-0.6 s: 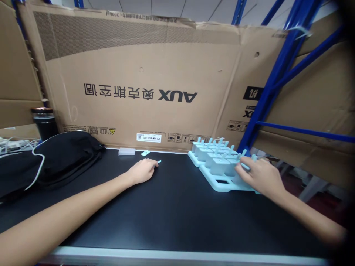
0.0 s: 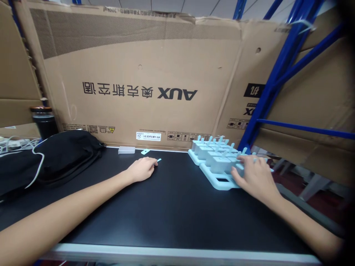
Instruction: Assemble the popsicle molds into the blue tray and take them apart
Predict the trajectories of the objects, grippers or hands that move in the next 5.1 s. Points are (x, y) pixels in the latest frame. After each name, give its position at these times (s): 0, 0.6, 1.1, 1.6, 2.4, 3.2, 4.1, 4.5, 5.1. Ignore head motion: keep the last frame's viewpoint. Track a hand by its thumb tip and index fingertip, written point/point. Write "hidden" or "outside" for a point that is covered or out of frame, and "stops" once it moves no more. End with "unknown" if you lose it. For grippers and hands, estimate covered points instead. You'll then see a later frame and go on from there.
translucent popsicle cup: (126, 150) (126, 150) (126, 150) (126, 150) (128, 148) (132, 147) (140, 153) (141, 154) (139, 157)
blue popsicle lid: (145, 151) (145, 151) (145, 151) (145, 151) (145, 151) (154, 153) (152, 151) (146, 153) (143, 156)
left hand: (153, 166)/(157, 167) (153, 167)/(156, 166) (154, 166)/(154, 164) (154, 166)/(154, 164) (128, 151)/(124, 147) (136, 151)/(133, 142) (147, 164)/(147, 146) (146, 159)/(146, 145) (144, 160)/(145, 150)
right hand: (233, 167)/(236, 161) (235, 172)/(235, 159) (233, 171)/(230, 159) (234, 174)/(226, 159) (192, 180)/(185, 165) (148, 157)/(146, 157) (152, 147)/(150, 151) (144, 147)/(146, 156) (142, 149)/(144, 159)

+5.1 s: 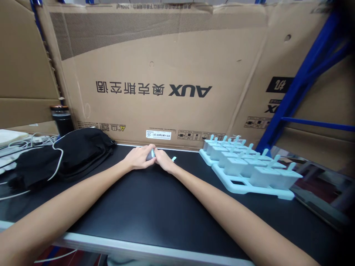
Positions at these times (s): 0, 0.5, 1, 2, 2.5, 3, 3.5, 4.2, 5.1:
translucent popsicle cup: (149, 155) (153, 156) (167, 173) (168, 170) (170, 164) (172, 158) (245, 169) (247, 176) (245, 177)
blue popsicle lid: (153, 154) (157, 156) (172, 172) (172, 169) (173, 161) (174, 152) (246, 161) (248, 168) (247, 169)
blue popsicle stick: (174, 159) (173, 162) (179, 165) (176, 169) (175, 157) (174, 146) hidden hidden hidden
left hand: (155, 159)/(155, 148) (162, 161)/(160, 154) (175, 178)/(177, 170) (175, 178)/(172, 163) (174, 173)/(176, 167) (178, 156)/(176, 151) (254, 170)/(248, 158) (245, 191)/(243, 165) (242, 195)/(240, 164)
right hand: (152, 147)/(155, 157) (179, 172)/(174, 161) (182, 165)/(180, 166) (177, 155)/(180, 157) (173, 150)/(174, 150) (136, 204)/(140, 192) (217, 205)/(222, 215) (214, 209)/(222, 221) (213, 209)/(223, 221)

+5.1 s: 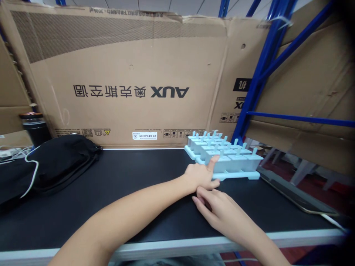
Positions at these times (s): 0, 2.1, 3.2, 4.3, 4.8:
blue popsicle tray: (232, 173) (225, 173) (170, 170) (198, 157) (202, 153)
blue popsicle tray: (202, 154) (202, 154) (209, 154) (224, 179) (226, 172)
popsicle mold with blue lid and stick: (236, 163) (233, 165) (173, 162) hidden hidden
translucent popsicle cup: (221, 166) (219, 168) (159, 167) hidden hidden
blue popsicle lid: (222, 159) (219, 160) (159, 160) hidden hidden
blue popsicle lid: hidden hidden hidden (221, 166) (220, 159)
left hand: (220, 182)/(217, 155) (209, 183)/(211, 160) (150, 174)/(150, 166) (189, 165)/(185, 152) (197, 163)/(189, 148)
right hand: (196, 198)/(205, 207) (238, 170)/(249, 159) (215, 150)/(225, 150) (240, 172)/(254, 178) (239, 166)/(253, 170)

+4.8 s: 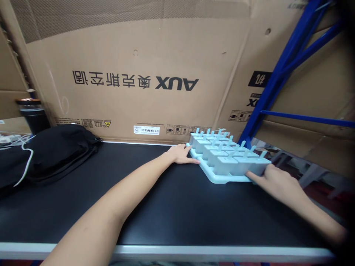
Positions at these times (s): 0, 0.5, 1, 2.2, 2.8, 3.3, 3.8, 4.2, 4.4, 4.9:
translucent popsicle cup: (260, 167) (266, 162) (207, 117) hidden (163, 147) (173, 143) (175, 147) stops
blue popsicle lid: (261, 160) (269, 155) (202, 113) (154, 151) (154, 151) (154, 151) (154, 151) (154, 151) (156, 152) (151, 153)
blue popsicle stick: (263, 154) (276, 148) (197, 105) (142, 148) stops
left hand: (201, 163)/(193, 146) (200, 161)/(193, 148) (149, 139)/(151, 142) (134, 149)/(141, 142) (138, 144)/(147, 140) (139, 138)/(146, 140) (140, 138)/(147, 140) (148, 150)/(151, 143) (149, 154)/(153, 151) (143, 151)/(146, 151)
right hand: (247, 169)/(261, 175) (254, 163)/(265, 170) (204, 126)/(207, 126) unknown

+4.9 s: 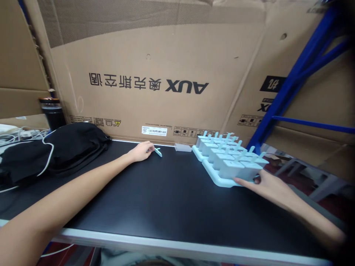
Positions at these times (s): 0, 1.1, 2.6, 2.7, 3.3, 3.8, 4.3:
translucent popsicle cup: (251, 172) hidden hidden hidden (184, 154) stops
blue popsicle lid: (252, 166) hidden (162, 150) stops
translucent popsicle cup: (231, 171) (231, 171) (231, 171) (231, 171) (231, 171) (230, 171) (237, 159)
blue popsicle lid: (233, 164) (233, 164) (233, 164) (233, 164) (233, 164) (233, 164) (243, 151)
left hand: (150, 151)/(154, 151) (159, 152)/(161, 153) (159, 155)/(162, 152) (159, 155)/(162, 151) (165, 153)/(167, 149) (165, 151)/(162, 149) (147, 158)/(147, 155)

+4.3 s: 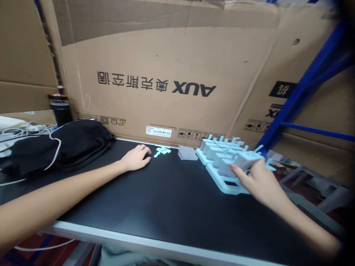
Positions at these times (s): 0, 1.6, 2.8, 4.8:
translucent popsicle cup: (244, 163) hidden (190, 160) (192, 162)
blue popsicle lid: (250, 155) (157, 149) stops
left hand: (151, 157)/(151, 155) (152, 154)/(150, 149) (147, 151)/(148, 151) (155, 152)/(155, 149)

